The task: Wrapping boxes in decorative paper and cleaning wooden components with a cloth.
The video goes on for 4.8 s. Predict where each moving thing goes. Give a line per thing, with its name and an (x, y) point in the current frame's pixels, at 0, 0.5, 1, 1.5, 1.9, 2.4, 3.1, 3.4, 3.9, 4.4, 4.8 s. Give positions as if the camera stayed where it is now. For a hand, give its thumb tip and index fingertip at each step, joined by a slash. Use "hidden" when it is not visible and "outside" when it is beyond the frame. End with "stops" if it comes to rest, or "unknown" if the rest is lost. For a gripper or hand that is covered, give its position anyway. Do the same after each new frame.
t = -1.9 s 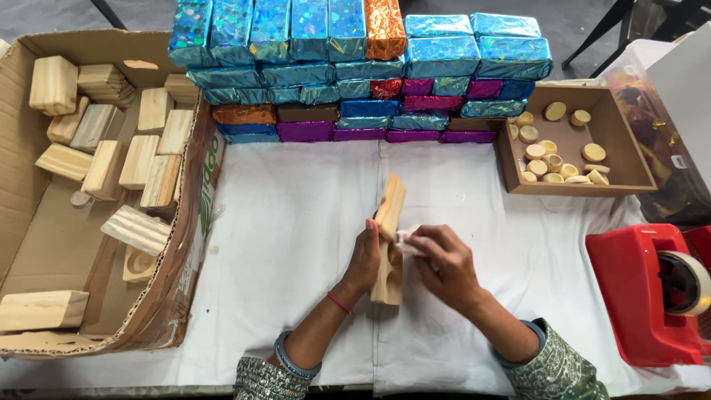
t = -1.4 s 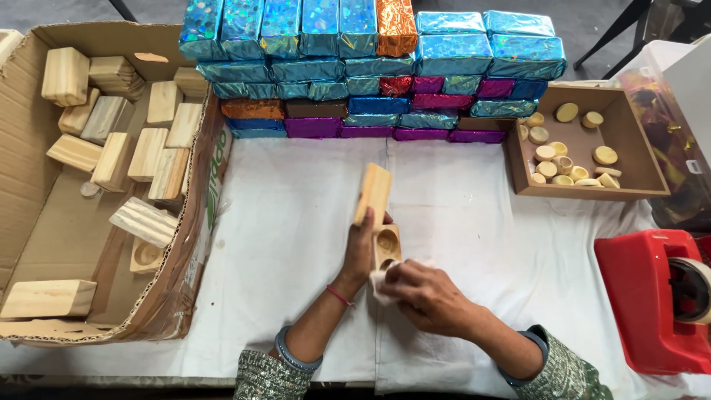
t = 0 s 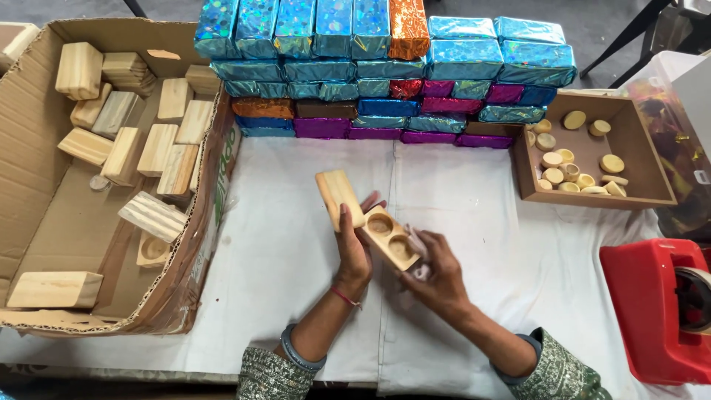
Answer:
wooden box with swivel lid: (366, 220) (421, 234) (415, 229) (411, 221) (395, 221) (401, 228) (391, 218) (392, 219) (381, 214) (395, 217) (381, 246)
pale pink cloth: (418, 253) (455, 234) (437, 229) (433, 228) (435, 233) (457, 236) (457, 232) (497, 210) (416, 216) (382, 240) (448, 227)
left hand: (339, 208)/(347, 190) (428, 250)/(426, 221) (423, 241)/(418, 218) (405, 226)/(413, 212) (390, 217)/(399, 212) (402, 224)/(405, 219) (379, 212)/(381, 206) (361, 202)/(369, 192) (337, 200)/(376, 187) (339, 201)/(370, 189) (335, 193)/(350, 191)
right hand: (398, 272)/(414, 230) (471, 217)/(474, 202) (432, 245)/(428, 230) (418, 256)/(409, 242) (426, 263)/(424, 260) (456, 219)/(454, 202) (461, 232)/(455, 216) (511, 202)/(517, 189) (419, 220)/(419, 197) (399, 260)/(376, 236) (450, 227)/(451, 204)

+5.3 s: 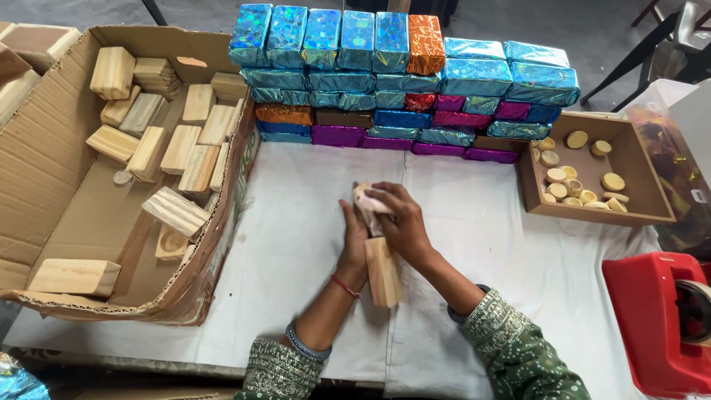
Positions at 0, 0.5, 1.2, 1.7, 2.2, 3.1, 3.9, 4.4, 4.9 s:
wooden box with swivel lid: (378, 247) (381, 248) (385, 252) (381, 242) (371, 234) (404, 222) (406, 229) (403, 217) (403, 217)
pale pink cloth: (370, 204) (402, 244) (399, 238) (432, 246) (383, 289) (500, 226) (520, 254) stops
small round wooden cup: (613, 181) (613, 181) (613, 181) (613, 181) (613, 181) (613, 181) (613, 181) (613, 181) (592, 174)
left hand: (339, 205)/(361, 185) (369, 202)/(384, 187) (376, 203)/(391, 187) (359, 199)/(369, 176) (349, 198)/(346, 180) (388, 219)/(387, 217) (352, 212)/(333, 191) (421, 237)/(419, 224) (454, 257)/(455, 247)
right hand: (379, 212)/(367, 191) (408, 250)/(391, 236) (400, 243)/(393, 229) (431, 249)/(422, 231) (376, 319)/(376, 280) (490, 228)/(497, 225) (452, 256)/(444, 225) (619, 159)/(627, 149) (613, 182)/(627, 178)

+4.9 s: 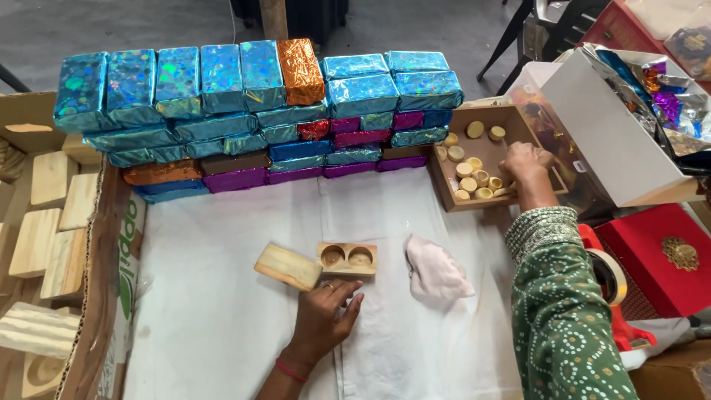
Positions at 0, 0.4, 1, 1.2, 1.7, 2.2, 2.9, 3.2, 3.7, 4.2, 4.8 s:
pale pink cloth: (437, 271) (437, 271) (437, 271) (409, 270) (383, 269) (393, 268) (387, 276) (394, 268) (395, 266) (394, 264) (389, 267)
small round wooden cup: (481, 168) (459, 168) (369, 270) (370, 270) (375, 275) (379, 271) (376, 278) (379, 276) (381, 272) (380, 271) (376, 272)
left hand: (362, 297)/(361, 285) (363, 287)/(373, 275) (353, 264)/(374, 260) (354, 265)/(375, 259) (364, 265)/(386, 273) (374, 277)/(387, 268) (365, 275)/(382, 284) (367, 279)/(385, 274) (373, 281)/(385, 270) (373, 284)/(381, 265) (365, 273)/(376, 261)
right hand: (503, 165)/(513, 159) (472, 164)/(466, 155) (403, 268)/(398, 248) (412, 301)/(389, 259) (383, 288)/(366, 260) (384, 277)/(383, 253) (378, 289)/(375, 263) (385, 283)/(377, 254) (388, 278)/(381, 252) (384, 276)/(380, 249) (381, 276)/(378, 253)

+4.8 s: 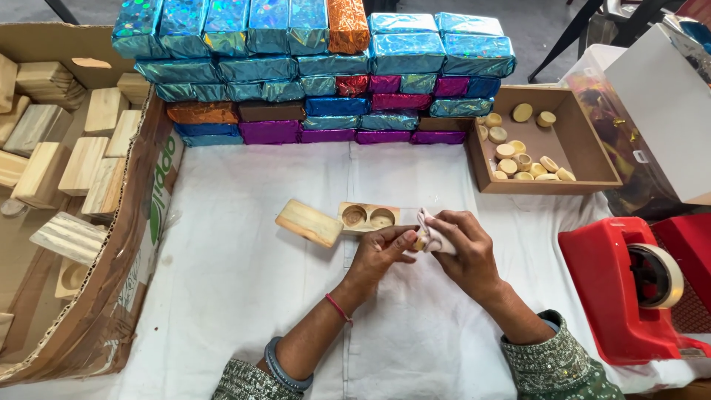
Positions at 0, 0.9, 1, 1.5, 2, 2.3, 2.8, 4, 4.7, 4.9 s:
pale pink cloth: (435, 236) (432, 237) (440, 236) (429, 248) (444, 246) (427, 258) (438, 235) (431, 242) (434, 239) (438, 236)
small round wooden cup: (420, 240) (422, 241) (423, 240) (408, 230) (416, 230) (409, 228) (421, 237) (420, 244) (421, 243) (418, 239)
left hand: (411, 237)/(422, 229) (416, 239)/(425, 239) (416, 242)/(428, 232) (402, 228)/(417, 227) (419, 244)/(420, 213) (401, 226)/(419, 234) (415, 237)/(429, 231) (417, 240)/(422, 239) (417, 242)/(425, 229) (416, 239)/(427, 234)
right hand: (426, 243)/(429, 217) (424, 246)/(425, 219) (430, 248)/(430, 217) (423, 252)/(417, 228) (436, 243)/(431, 228) (429, 268)/(421, 250) (425, 247)/(429, 217) stops

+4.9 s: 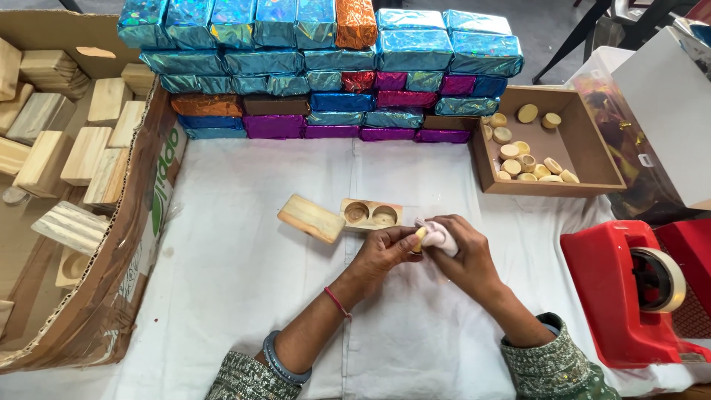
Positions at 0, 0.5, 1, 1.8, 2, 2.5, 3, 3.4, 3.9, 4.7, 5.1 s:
pale pink cloth: (439, 236) (421, 244) (438, 248) (441, 233) (442, 232) (447, 227) (429, 250) (445, 231) (433, 242) (430, 246) (435, 236)
small round wooden cup: (419, 238) (403, 229) (408, 226) (423, 234) (424, 233) (406, 227) (409, 225) (405, 232) (410, 232) (358, 208) (356, 212)
left hand: (417, 238)/(428, 233) (405, 228)/(418, 225) (405, 229)/(415, 215) (424, 244)/(421, 238) (420, 242)/(419, 236) (395, 221)/(410, 216) (410, 232)/(418, 228) (394, 222)/(397, 214) (408, 236)/(412, 217) (352, 202)/(352, 198) (352, 204)/(349, 206)
right hand: (425, 247)/(427, 220) (416, 254)/(411, 229) (429, 258)/(423, 239) (429, 239)/(434, 215) (427, 241)/(429, 217) (437, 232)/(442, 210) (418, 258)/(416, 232) (431, 238)/(436, 213) (424, 240)/(419, 223) (416, 247)/(418, 232) (424, 239)/(426, 222)

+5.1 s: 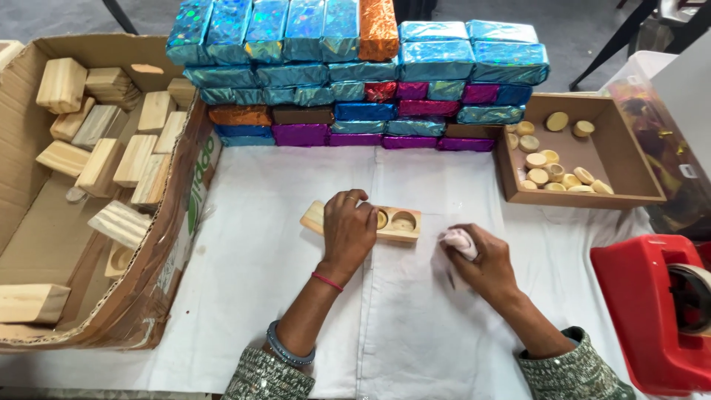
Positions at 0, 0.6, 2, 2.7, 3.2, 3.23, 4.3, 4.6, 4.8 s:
pale pink cloth: (458, 244) (457, 244) (473, 214) (445, 250) (472, 228) (465, 231) (454, 249) (452, 253) (447, 256)
small round wooden cup: (583, 176) (583, 176) (435, 231) (426, 238) (426, 234) (426, 234) (438, 236) (430, 234) (430, 235)
left hand: (374, 211)/(372, 213) (520, 193)/(527, 178) (445, 246)/(441, 218) (424, 245)/(428, 225) (433, 248)/(433, 216) (433, 248)/(433, 215) (436, 242)/(438, 225) (426, 228)/(435, 220) (429, 229)/(439, 232)
right hand: (445, 248)/(448, 231) (434, 253)/(443, 223) (460, 218)/(468, 199) (432, 254)/(433, 235) (459, 233)/(465, 212) (454, 235)/(459, 214) (447, 238)/(446, 220) (445, 240)/(444, 224) (440, 248)/(436, 229)

